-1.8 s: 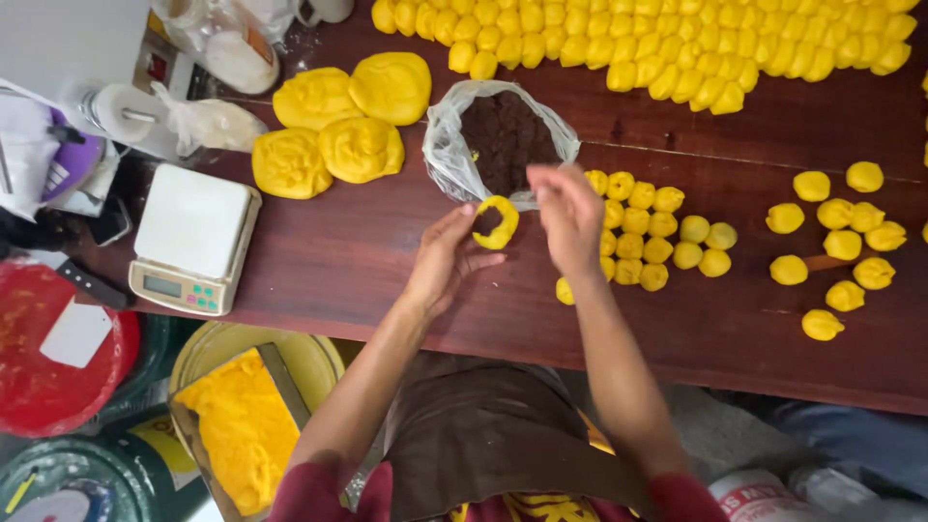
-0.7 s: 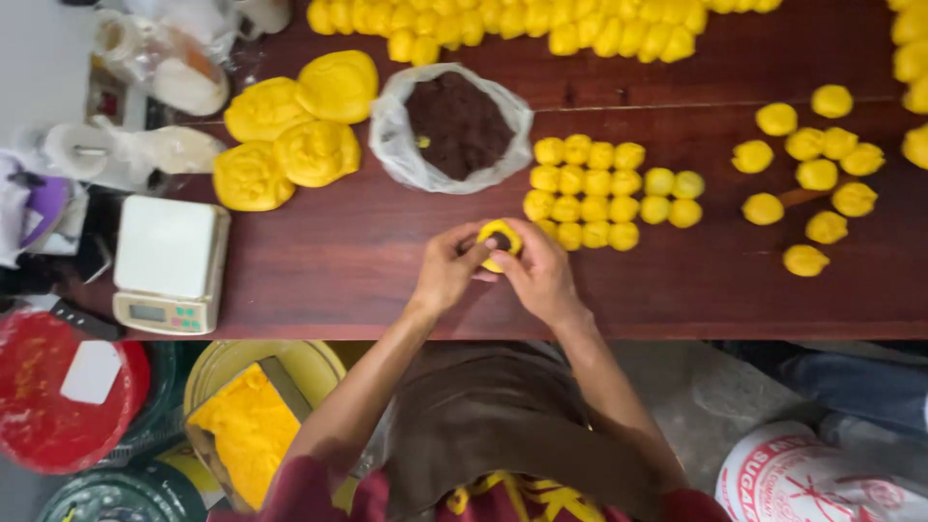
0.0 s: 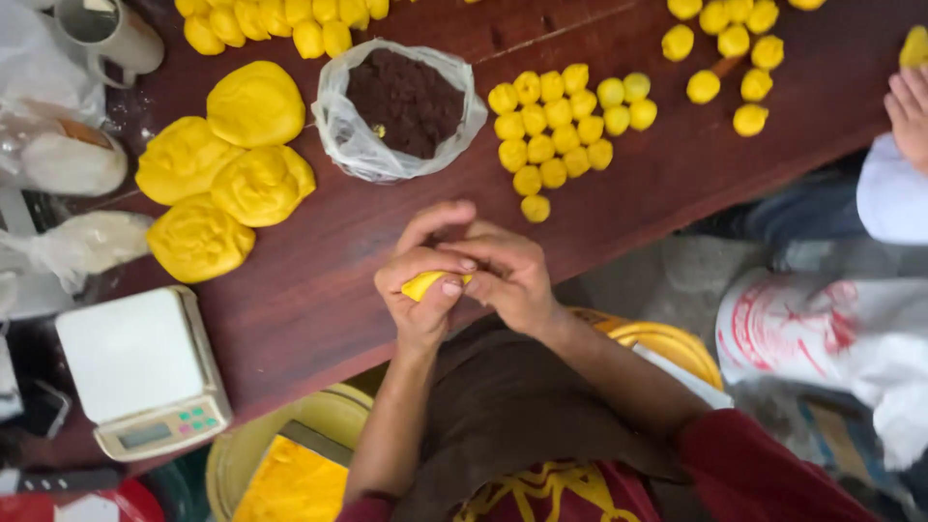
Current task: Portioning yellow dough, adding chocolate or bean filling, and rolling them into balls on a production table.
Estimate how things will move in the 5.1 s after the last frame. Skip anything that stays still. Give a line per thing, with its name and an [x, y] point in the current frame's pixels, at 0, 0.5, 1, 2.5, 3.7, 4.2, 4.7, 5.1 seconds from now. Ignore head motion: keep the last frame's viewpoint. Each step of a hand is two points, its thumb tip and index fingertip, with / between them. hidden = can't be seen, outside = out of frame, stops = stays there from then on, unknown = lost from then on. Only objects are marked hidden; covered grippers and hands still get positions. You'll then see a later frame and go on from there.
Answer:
yellow dough ball: [429, 286] [467, 278] [546, 253] [567, 215] [557, 204] stops
yellow dough ball: [336, 38] [336, 38] [336, 38] [336, 38] [449, 228] [373, 256] [351, 223] [432, 192]
left hand: [463, 285]/[472, 250] [497, 304]/[483, 267] [535, 240]/[542, 189] [528, 242]/[521, 216] [439, 237]/[436, 222] [367, 266]/[372, 253] [364, 238]/[375, 226] [410, 197]/[423, 182]
right hand: [462, 280]/[446, 251] [473, 286]/[469, 276] [549, 272]/[540, 234] [556, 235]/[562, 214] [454, 223]/[451, 211] [420, 105]/[428, 92] [437, 95]/[432, 77] [465, 145]/[457, 124]

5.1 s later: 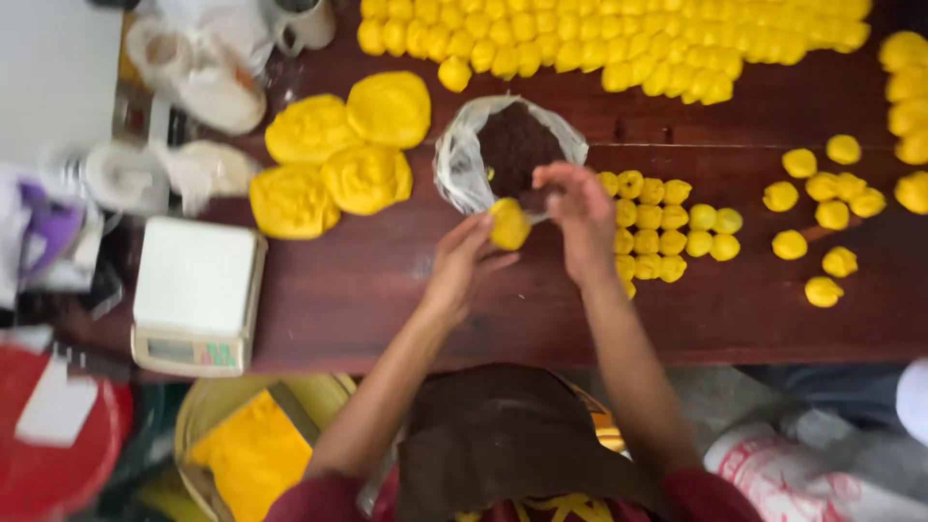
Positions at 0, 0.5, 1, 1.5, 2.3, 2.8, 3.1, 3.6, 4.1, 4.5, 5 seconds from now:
yellow dough ball: [508, 225] [488, 213] [466, 186] [515, 235] [469, 271] [480, 283] [504, 301] [470, 307] [380, 298] [517, 349] [604, 311]
left hand: [484, 221]/[499, 211] [498, 223]/[493, 204] [458, 199]/[474, 176] [506, 233]/[503, 215] [484, 278]/[494, 228] [509, 290]/[487, 289] [546, 301]/[543, 265] [504, 319]/[509, 260] [365, 304]/[441, 247] [529, 359]/[545, 296] [615, 316]/[596, 257]
right hand: [556, 193]/[554, 171] [506, 236]/[507, 214] [516, 158]/[513, 136] [518, 240]/[516, 213] [501, 292]/[492, 256] [503, 289]/[500, 284] [542, 290]/[533, 276] [487, 311]/[476, 290] [384, 326]/[373, 283] [509, 361]/[511, 331] [593, 325]/[604, 301]

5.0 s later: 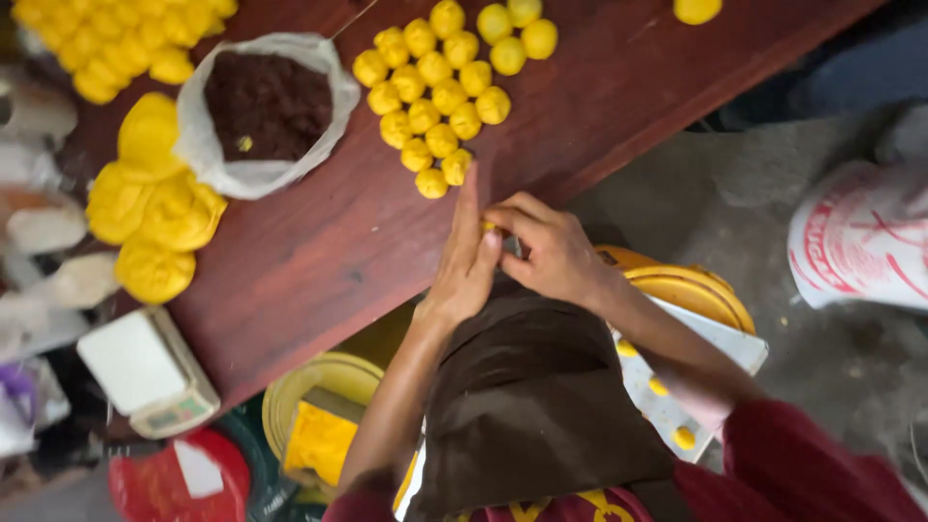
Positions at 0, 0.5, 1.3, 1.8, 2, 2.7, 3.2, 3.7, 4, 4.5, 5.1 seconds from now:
yellow dough ball: [490, 228] [494, 170] [499, 167] stops
yellow dough ball: hidden hidden outside [360, 210] [378, 253] [371, 182] [333, 153] [296, 125] [344, 212] [321, 218] [448, 269]
left hand: [493, 232]/[466, 168] [383, 313]/[355, 278] [354, 264]/[353, 250] [359, 258]/[360, 231] [382, 247]/[393, 228] [367, 179]/[372, 167] [334, 127]/[308, 90] [282, 129]/[289, 115] [336, 207]/[346, 194] [321, 224]/[315, 202] [478, 303]/[452, 218]
right hand: [493, 246]/[487, 216] [494, 178]/[492, 152] outside [382, 213]/[379, 197] [380, 277]/[371, 235] [443, 186]/[434, 180] [424, 218]/[423, 194] [486, 219]/[481, 211] [370, 177]/[354, 192] [341, 215]/[338, 191] [464, 244]/[454, 240]

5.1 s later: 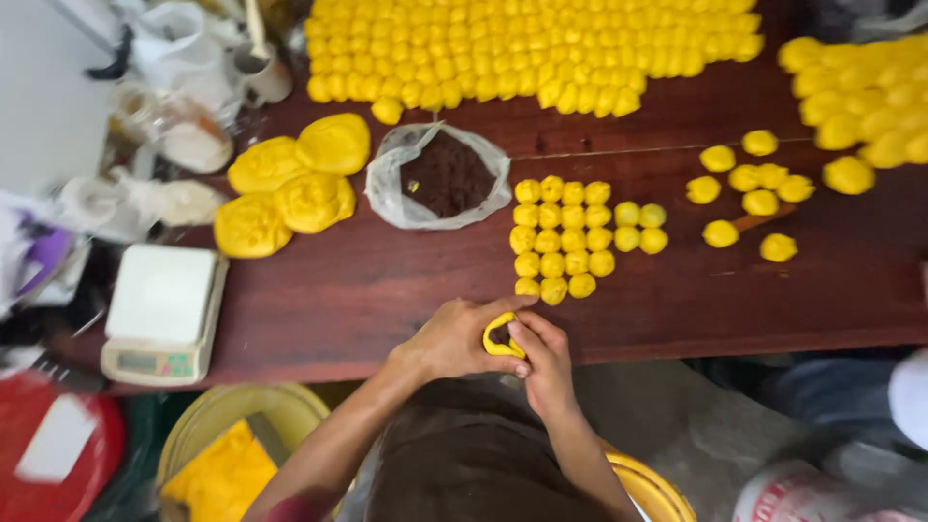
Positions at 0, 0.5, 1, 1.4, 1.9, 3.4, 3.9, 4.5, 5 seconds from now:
yellow dough ball: [503, 335] [445, 361] [354, 352] [375, 320] [355, 325] [597, 267] [602, 261] stops
left hand: [525, 369]/[532, 296] [448, 339]/[462, 303] [388, 371]/[394, 346] [402, 308]/[421, 290] [375, 309]/[399, 274] [536, 283]/[535, 279] [385, 263]/[375, 252] [297, 339]/[291, 334] [288, 359]/[283, 354]
right hand: [516, 325]/[504, 320] [463, 363]/[461, 338] [383, 337]/[386, 329] [408, 340]/[405, 307] [389, 343]/[378, 310] [584, 273]/[602, 270] unknown

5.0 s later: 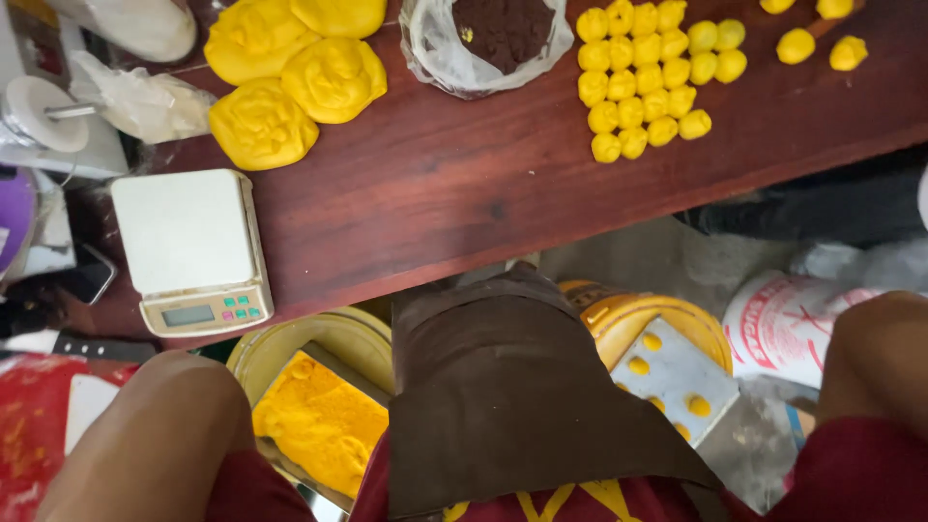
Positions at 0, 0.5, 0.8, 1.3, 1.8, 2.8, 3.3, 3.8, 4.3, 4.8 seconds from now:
yellow dough ball: outside outside outside outside outside outside [551, 166] [492, 0] outside [511, 116]
left hand: [330, 298]/[323, 294] [341, 290]/[336, 287] [337, 266]/[331, 263] [351, 187]/[346, 180] [382, 46]/[380, 35] [371, 1]/outside [518, 169]/[523, 173] [489, 50]/[476, 14] [480, 24]/outside [499, 121]/[495, 112]
right hand: [834, 213]/[837, 218] [858, 243]/[861, 244] [873, 256]/[876, 257] [832, 252]/[835, 251] [724, 185]/[725, 181] [537, 181]/[541, 169] [536, 159]/[542, 150] [601, 172]/[587, 172] [625, 220]/[623, 213] [511, 134]/[502, 111]

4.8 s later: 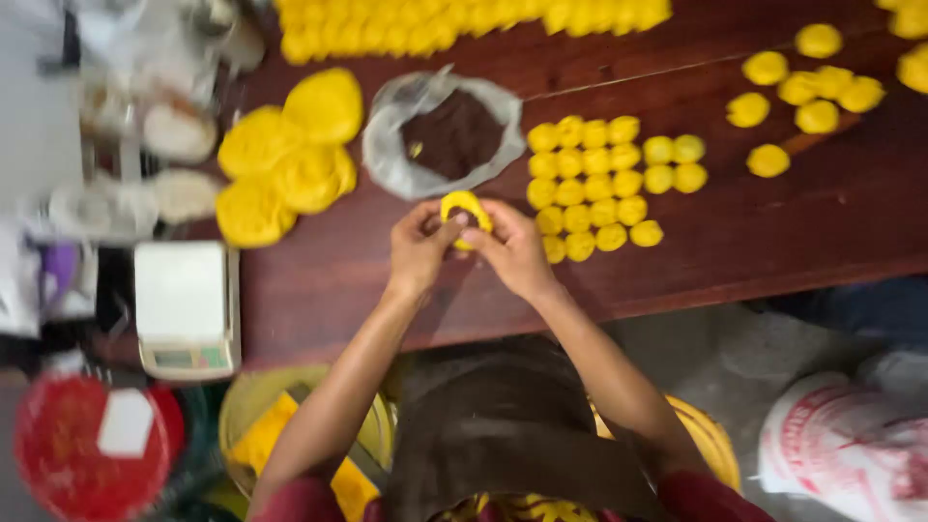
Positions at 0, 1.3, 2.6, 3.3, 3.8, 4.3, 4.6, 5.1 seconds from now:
yellow dough ball: [465, 218] [490, 300] [420, 324] [563, 308] [556, 293] [558, 289] [565, 294] [555, 286]
left hand: [459, 220]/[460, 210] [494, 288]/[497, 278] [407, 287]/[459, 296] [581, 311]/[580, 268] [506, 312]/[495, 277] [445, 290]/[445, 266] [424, 273]/[426, 254] [475, 290]/[481, 273]
right hand: [473, 230]/[468, 208] [507, 309]/[499, 285] [415, 348]/[423, 302] [569, 317]/[571, 291] [556, 308]/[559, 284] [551, 298]/[562, 280] [565, 293]/[573, 289] [570, 288]/[577, 274]

